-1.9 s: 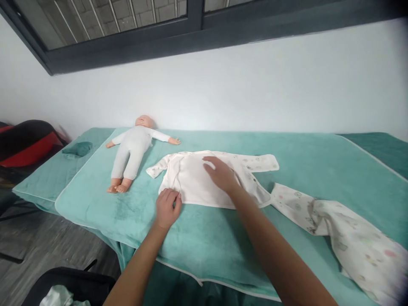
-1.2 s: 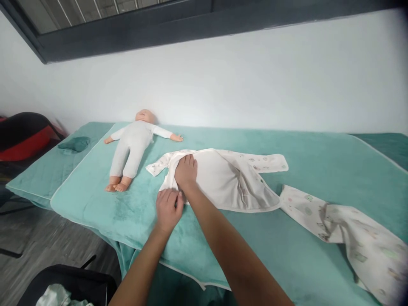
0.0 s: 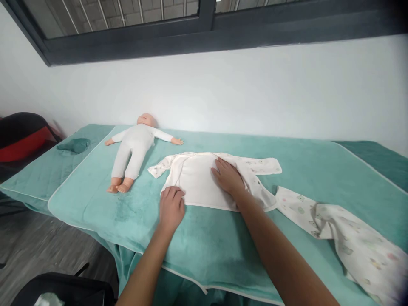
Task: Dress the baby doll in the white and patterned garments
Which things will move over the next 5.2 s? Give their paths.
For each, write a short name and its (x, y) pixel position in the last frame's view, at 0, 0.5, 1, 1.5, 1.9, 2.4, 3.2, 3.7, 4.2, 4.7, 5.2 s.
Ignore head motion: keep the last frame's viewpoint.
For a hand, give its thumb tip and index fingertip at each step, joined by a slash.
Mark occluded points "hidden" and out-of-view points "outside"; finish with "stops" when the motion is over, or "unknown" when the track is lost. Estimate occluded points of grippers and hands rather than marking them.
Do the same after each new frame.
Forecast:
baby doll: (137, 140) (137, 140) (137, 140) (137, 140) (137, 140) (137, 140) (137, 140) (137, 140) (138, 141) (143, 143) (210, 160)
left hand: (179, 197)/(186, 196) (179, 197)/(185, 197) (179, 196)/(182, 191) (154, 174)/(154, 168) (151, 174)/(153, 166) (155, 170)/(158, 167) (158, 173)/(160, 170) (143, 172)/(144, 166) (128, 151)/(129, 148) (127, 148)/(132, 142) unknown
right hand: (214, 169)/(216, 161) (213, 184)/(217, 171) (188, 178)/(188, 168) (182, 174)/(183, 163) (177, 188)/(177, 172) (177, 208)/(175, 190) (185, 193)/(180, 191) (178, 169)/(175, 166) (146, 126)/(151, 131) (145, 120)/(154, 129) (209, 132)/(212, 141)

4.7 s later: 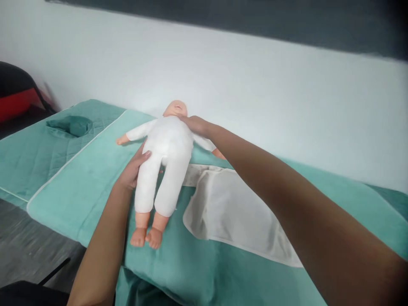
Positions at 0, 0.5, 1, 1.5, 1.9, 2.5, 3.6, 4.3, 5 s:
baby doll: (169, 144) (252, 185) (261, 200) (255, 203) (253, 203) (253, 199) (257, 199) (264, 198) (273, 208)
white patterned baby shirt: (239, 212) (239, 212) (239, 212) (239, 212) (213, 203) (215, 202) (215, 201) (219, 202) (258, 207)
right hand: (177, 114)/(182, 127) (266, 152)/(257, 161) (273, 158)/(262, 164) (209, 181)/(212, 176) (219, 173)/(219, 168) (217, 178)/(217, 172) (298, 189)/(286, 187) (298, 198)/(269, 192) (280, 199)/(266, 197)

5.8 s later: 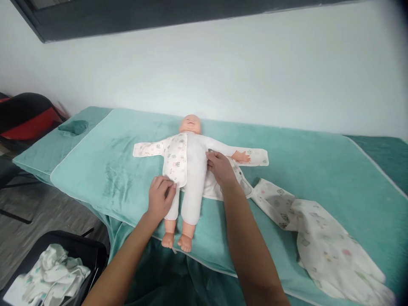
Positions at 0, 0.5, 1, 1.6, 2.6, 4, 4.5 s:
baby doll: (188, 156) (188, 156) (188, 156) (185, 155) (180, 152) (185, 158) (185, 158)
white patterned baby shirt: (185, 162) (184, 160) (185, 160) (205, 170) (210, 169) (192, 160) (191, 161)
left hand: (174, 184)/(174, 189) (174, 181)/(174, 185) (173, 181)/(173, 184) (218, 152)/(227, 148) (211, 146)/(215, 140) (187, 141)/(188, 137) (182, 140)/(182, 137)

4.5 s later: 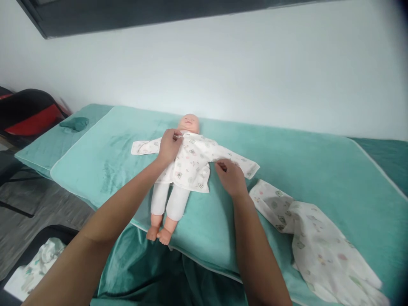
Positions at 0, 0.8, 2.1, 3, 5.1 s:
baby doll: (182, 156) (182, 156) (182, 156) (197, 138) (163, 154)
white patterned baby shirt: (188, 160) (185, 160) (184, 159) (198, 138) (163, 151)
white patterned baby pants: (314, 234) (314, 234) (314, 234) (314, 234) (197, 190)
left hand: (180, 138)/(180, 136) (135, 155)/(138, 147) (158, 157)/(159, 162) (183, 142)/(183, 136) (176, 213)/(175, 175)
right hand: (216, 164)/(214, 165) (215, 162)/(214, 161) (198, 170)/(199, 173) (207, 157)/(208, 148) (174, 217)/(186, 186)

